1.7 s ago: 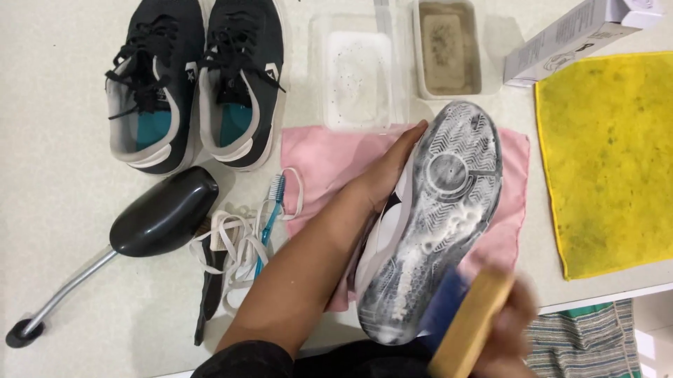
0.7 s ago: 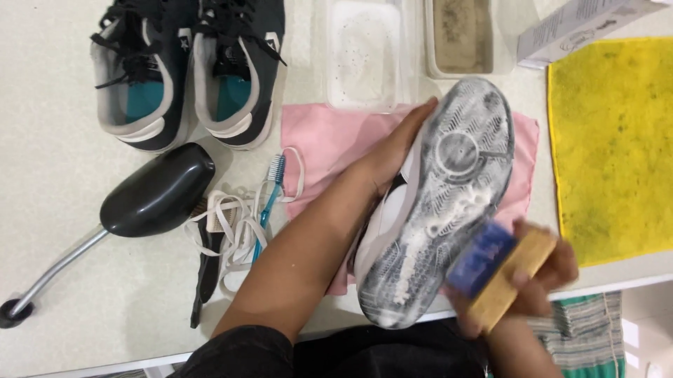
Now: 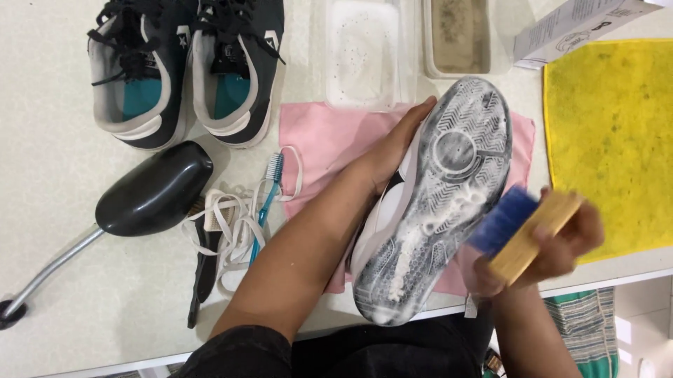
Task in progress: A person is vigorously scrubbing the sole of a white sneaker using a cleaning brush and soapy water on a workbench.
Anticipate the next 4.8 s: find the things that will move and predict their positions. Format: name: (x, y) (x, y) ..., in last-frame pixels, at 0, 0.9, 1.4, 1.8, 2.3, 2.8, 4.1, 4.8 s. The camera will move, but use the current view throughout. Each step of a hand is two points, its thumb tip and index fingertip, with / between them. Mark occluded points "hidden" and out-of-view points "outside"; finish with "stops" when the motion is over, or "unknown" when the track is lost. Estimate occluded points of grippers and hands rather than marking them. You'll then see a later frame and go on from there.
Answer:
white sneaker with gray sole: (432, 202) (418, 214) (420, 216) (426, 213) (423, 210) (423, 214) stops
wooden scrub brush with blue bristles: (528, 233) (549, 98) (539, 194) (522, 273) (519, 237) stops
left hand: (430, 99)/(451, 107) (433, 103)/(447, 119) (445, 100)/(465, 124) (438, 101)/(462, 123) (439, 102)/(466, 125) (438, 103)/(464, 127) (438, 102)/(466, 125) (438, 103)/(461, 128)
right hand: (536, 249)/(561, 223) (570, 144)/(556, 78) (532, 235)/(545, 179) (505, 271)/(499, 235) (566, 259)/(521, 217) stops

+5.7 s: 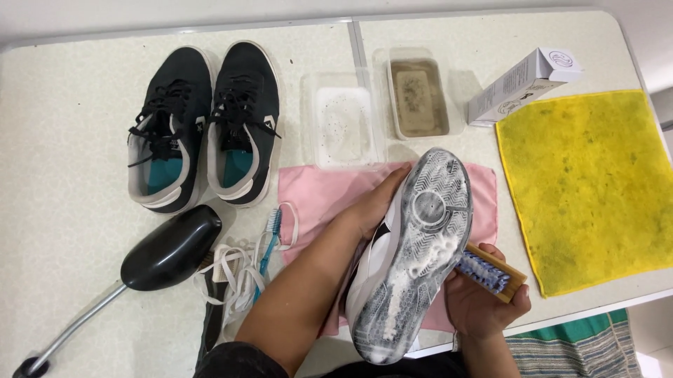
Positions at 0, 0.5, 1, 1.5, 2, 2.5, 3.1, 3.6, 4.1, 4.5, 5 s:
wooden scrub brush with blue bristles: (490, 273) (489, 274) (489, 272) (449, 314) (453, 282) (437, 295) (449, 266) (455, 242) (466, 191) (442, 185) (457, 139)
left hand: (408, 161)/(431, 180) (409, 160)/(435, 178) (410, 160)/(432, 179) (408, 159)/(432, 172) (409, 163)/(427, 174) (410, 158)/(437, 185) (409, 156)/(435, 176) (408, 154)/(435, 183) (410, 157)/(437, 186) (409, 157)/(416, 197) (412, 159)/(437, 183)
right hand: (525, 285)/(486, 251) (524, 285)/(484, 249) (526, 286)/(486, 251) (472, 324)/(478, 282) (429, 320)/(463, 268) (433, 341)/(438, 267) (423, 311)/(451, 250) (441, 294)/(460, 222) (440, 228)/(472, 174) (422, 216)/(441, 164) (440, 163)/(461, 112)

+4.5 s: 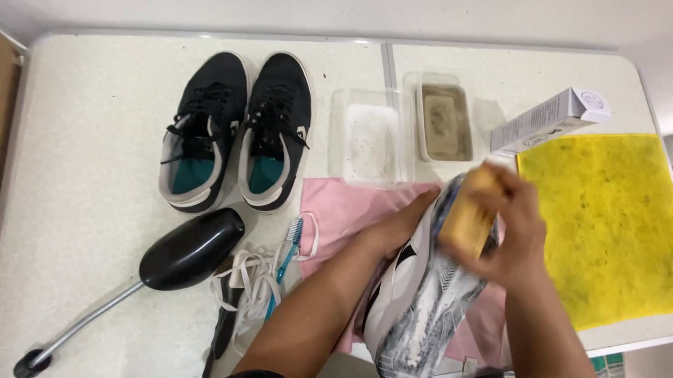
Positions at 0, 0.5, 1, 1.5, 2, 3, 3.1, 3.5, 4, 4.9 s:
wooden scrub brush with blue bristles: (469, 214) (486, 169) (521, 221) (476, 334) (540, 282) (519, 238) (520, 210) (518, 259) (471, 341) (501, 231)
left hand: (436, 183)/(435, 222) (437, 185)/(457, 210) (440, 187)/(458, 218) (438, 186)/(458, 209) (436, 183)/(453, 194) (436, 182)/(462, 200) (435, 182)/(461, 198) (434, 183)/(463, 207) stops
right hand: (446, 243)/(470, 194) (466, 191)/(491, 144) (503, 252)/(542, 207) (455, 363)/(490, 316) (532, 329)/(566, 272) (514, 261)/(542, 219) (524, 241)/(542, 194) (517, 298)/(544, 245) outside/(479, 331) (470, 272)/(505, 208)

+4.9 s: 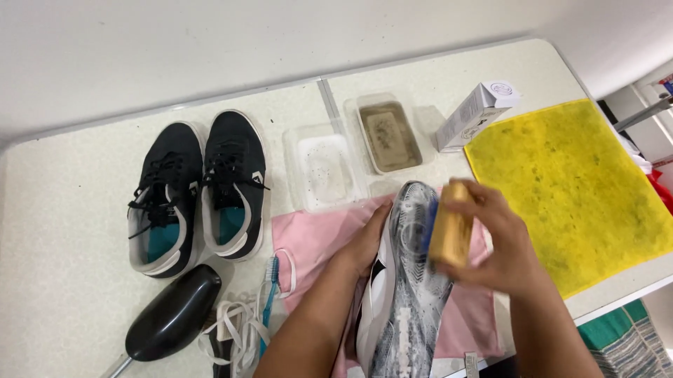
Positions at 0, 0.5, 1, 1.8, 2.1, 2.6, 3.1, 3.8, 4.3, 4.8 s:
wooden scrub brush with blue bristles: (449, 226) (449, 284) (486, 305) (496, 364) (515, 332) (493, 267) (437, 311) (463, 286) (465, 301) (452, 280)
right hand: (434, 270)/(446, 205) (436, 330)/(447, 259) (478, 360)/(501, 289) (483, 357)/(505, 321) (467, 277)/(502, 271) (535, 308)/(508, 244) (420, 354)/(436, 298) (440, 331)/(468, 280) (443, 357)/(472, 292) (426, 329)/(453, 269)

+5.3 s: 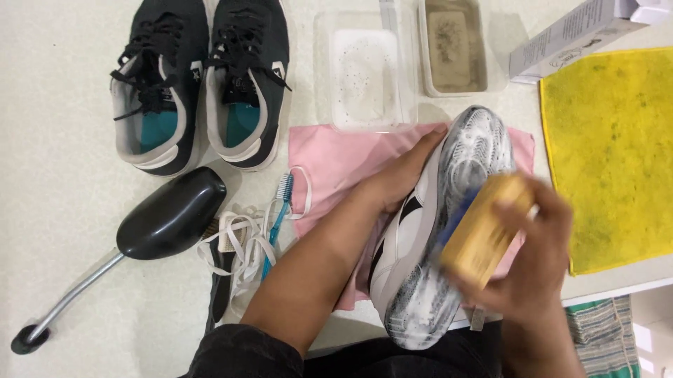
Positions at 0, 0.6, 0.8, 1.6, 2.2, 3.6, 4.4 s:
wooden scrub brush with blue bristles: (484, 231) (484, 174) (496, 129) (499, 135) (487, 184) (546, 180) (670, 94)
left hand: (442, 122)/(469, 150) (445, 123)/(470, 152) (441, 124)/(465, 154) (448, 125)/(466, 163) (447, 127)/(465, 166) (432, 118)/(464, 144) (428, 113)/(462, 134)
right hand: (446, 274)/(500, 207) (473, 228)/(485, 136) (468, 179)/(502, 86) (482, 191)/(520, 94) (480, 243)/(489, 153) (542, 236)/(545, 130) outside

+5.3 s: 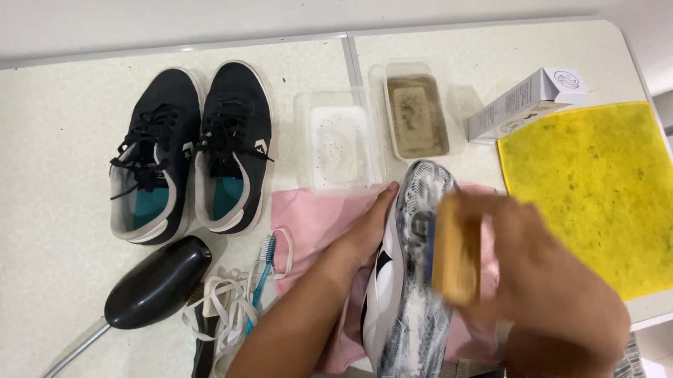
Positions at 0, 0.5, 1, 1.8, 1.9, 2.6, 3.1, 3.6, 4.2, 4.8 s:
white sneaker with gray sole: (412, 274) (416, 279) (418, 278) (420, 280) (422, 285) (419, 281) (417, 279) (416, 277) (411, 273) (414, 270)
wooden scrub brush with blue bristles: (454, 250) (456, 207) (436, 210) (428, 206) (451, 168) (448, 189) (467, 189) (478, 207) (472, 276) (434, 339)
left hand: (394, 182)/(425, 197) (399, 186)/(429, 208) (400, 185)/(433, 204) (402, 187)/(431, 213) (403, 189)/(435, 213) (403, 186)/(433, 213) (400, 185)/(437, 205) (399, 183)/(434, 197) (387, 180)/(417, 186) (388, 178)/(420, 188)
right hand: (450, 306)/(466, 207) (440, 262)/(461, 189) (430, 266)/(442, 199) (414, 252)/(427, 191) (426, 200)/(455, 153) (428, 223)/(458, 162) (457, 235)/(474, 169) (477, 259)/(477, 177) (467, 340)/(458, 235) (431, 373)/(418, 310)

